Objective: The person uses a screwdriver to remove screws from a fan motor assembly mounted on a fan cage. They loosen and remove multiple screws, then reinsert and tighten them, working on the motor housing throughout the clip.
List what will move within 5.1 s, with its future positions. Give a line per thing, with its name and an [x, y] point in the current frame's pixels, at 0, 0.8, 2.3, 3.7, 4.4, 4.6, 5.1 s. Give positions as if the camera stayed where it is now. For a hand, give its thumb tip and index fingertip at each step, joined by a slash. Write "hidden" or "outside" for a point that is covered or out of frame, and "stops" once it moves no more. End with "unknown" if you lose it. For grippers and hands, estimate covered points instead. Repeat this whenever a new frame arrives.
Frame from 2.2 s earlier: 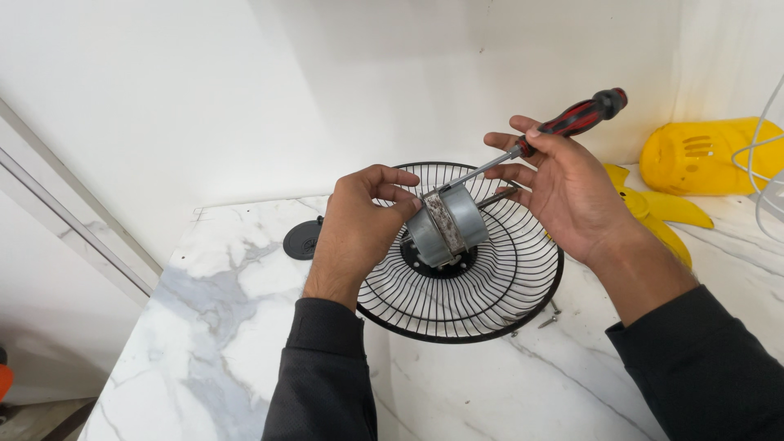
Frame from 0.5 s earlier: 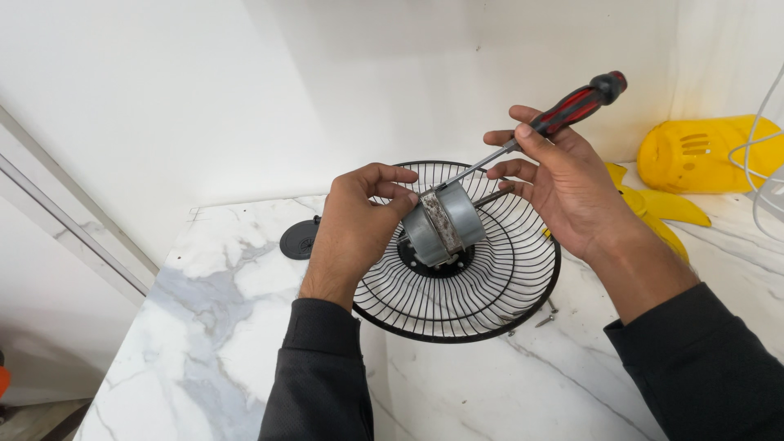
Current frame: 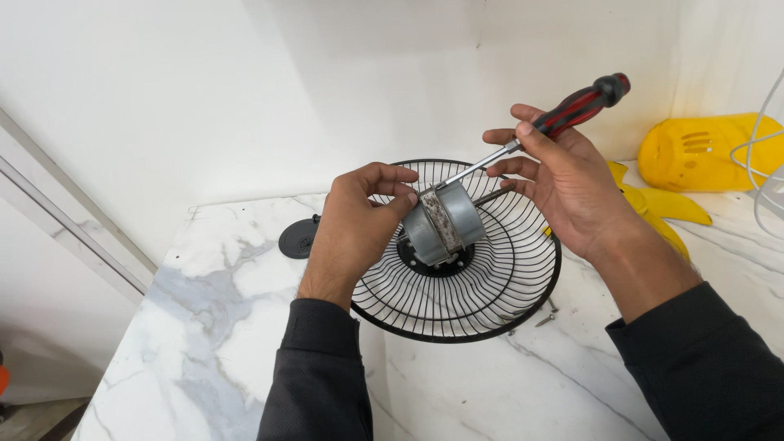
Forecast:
red and black screwdriver: [530, 134] [530, 132] [531, 133] [579, 133] [512, 202] [501, 211] [481, 213]
silver fan motor: [442, 223] [442, 224] [441, 225] [453, 206] [407, 179] [407, 178] [413, 172]
left hand: [410, 199]/[412, 182] [412, 207]/[415, 183] [405, 193]/[404, 174] [473, 248]/[444, 175] [407, 151]/[381, 175] [405, 151]/[377, 170] [411, 149]/[395, 161]
right hand: [525, 127]/[513, 113] [523, 128]/[512, 113] [523, 129]/[509, 112] [590, 107]/[561, 119] [487, 180]/[468, 187] [474, 183]/[460, 195] [440, 170]/[448, 201]

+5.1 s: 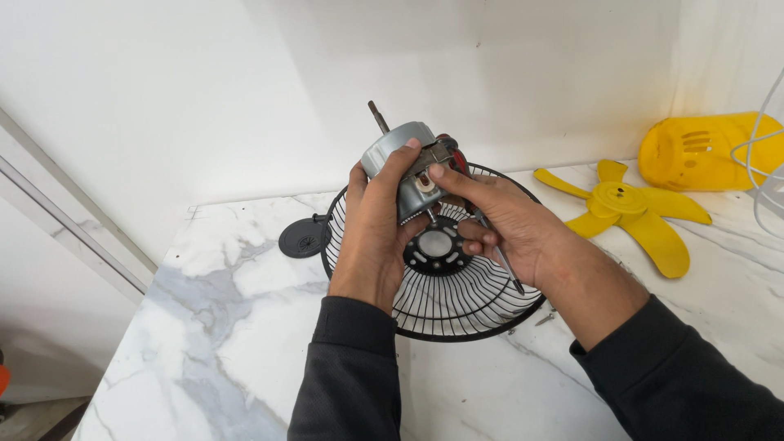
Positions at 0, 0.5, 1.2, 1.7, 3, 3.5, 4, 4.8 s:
red and black screwdriver: [479, 211] [482, 194] [479, 194] [486, 202] [500, 205] [514, 203] [506, 207] [531, 163]
silver fan motor: [410, 170] [414, 156] [420, 153] [427, 185] [425, 176] [428, 197] [442, 211] [437, 222]
left hand: [409, 147]/[392, 159] [417, 138]/[381, 125] [421, 143]/[381, 130] [432, 187]/[400, 159] [441, 190]/[388, 145] [453, 223]/[406, 164] [456, 251]/[428, 175] [451, 266]/[432, 186]
right hand: [438, 168]/[446, 199] [450, 158]/[450, 170] [459, 146]/[457, 170] [454, 177]/[460, 188] [479, 155]/[476, 184] [486, 161]/[483, 177] [478, 168]/[475, 181] [530, 127]/[520, 128]

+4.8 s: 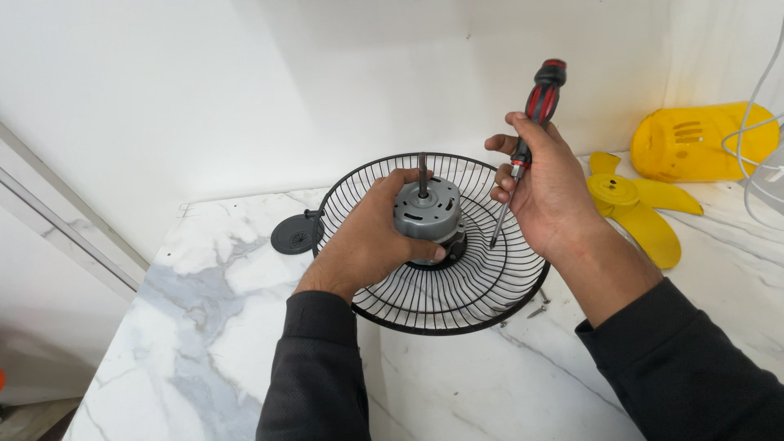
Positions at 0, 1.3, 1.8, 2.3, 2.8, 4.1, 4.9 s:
red and black screwdriver: [522, 157] [502, 158] [491, 186] [486, 194] [485, 195] [499, 198] [491, 204]
left hand: [443, 262]/[423, 182] [435, 250]/[422, 177] [451, 234]/[405, 183] [386, 216]/[395, 201] [392, 255]/[398, 200] [397, 239]/[379, 156] [410, 251]/[389, 173]
right hand: [519, 120]/[510, 122] [498, 114]/[482, 116] [463, 159]/[458, 154] [453, 162]/[446, 171] [457, 151]/[444, 184] [462, 168]/[466, 183] [446, 184]/[453, 196]

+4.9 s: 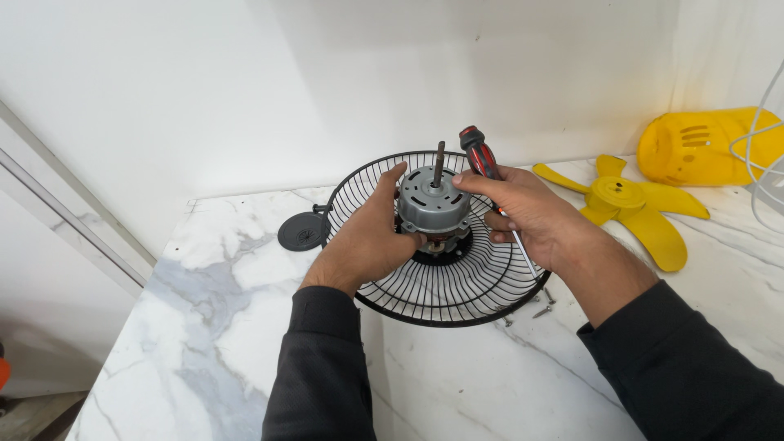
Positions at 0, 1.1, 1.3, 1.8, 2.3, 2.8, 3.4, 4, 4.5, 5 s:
red and black screwdriver: [500, 202] [500, 205] [499, 204] [501, 200] [501, 199] [502, 199] [507, 201] [508, 173] [500, 181] [507, 168]
left hand: [417, 247]/[399, 170] [452, 245]/[406, 166] [460, 240]/[411, 169] [438, 232]/[404, 171] [461, 235]/[406, 177] [458, 251]/[415, 173] [392, 218]/[382, 150] [397, 230]/[393, 212] [406, 242]/[397, 215] [420, 240]/[389, 157]
right hand: [456, 181]/[462, 193] [458, 175]/[463, 192] [462, 172]/[463, 190] [462, 175]/[463, 188] [465, 174]/[465, 186] [466, 174]/[465, 185] [473, 163]/[476, 181] [483, 159]/[489, 159] [462, 173]/[482, 166] [497, 143]/[497, 132]

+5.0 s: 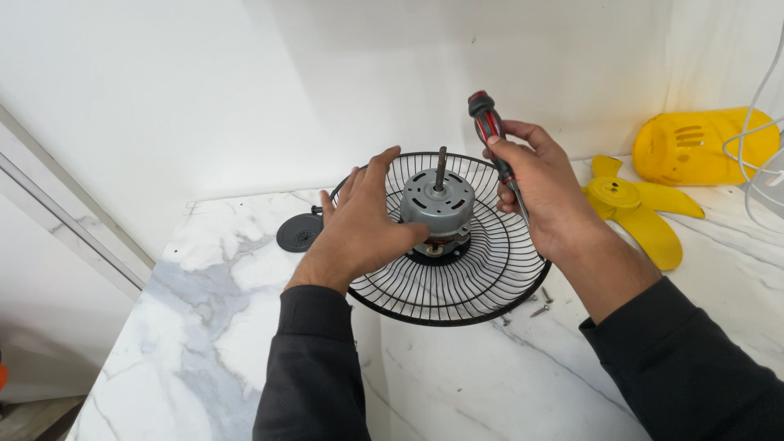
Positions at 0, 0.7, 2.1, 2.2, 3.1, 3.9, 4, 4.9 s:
red and black screwdriver: [503, 168] [518, 118] [573, 153] [579, 157] [602, 156] [596, 166] [601, 173] [642, 184]
left hand: [417, 240]/[387, 158] [473, 252]/[422, 160] [572, 228]/[572, 202] [553, 259]/[561, 237] [561, 279]/[550, 269] [573, 294]/[543, 295] [577, 295]/[541, 295] [567, 209]/[556, 201]
right hand: [494, 143]/[494, 132] [543, 86]/[534, 72] [581, 92]/[556, 107] [590, 90]/[564, 116] [623, 83]/[590, 108] [624, 104]/[582, 119] [624, 118]/[583, 128] [643, 125]/[626, 123]

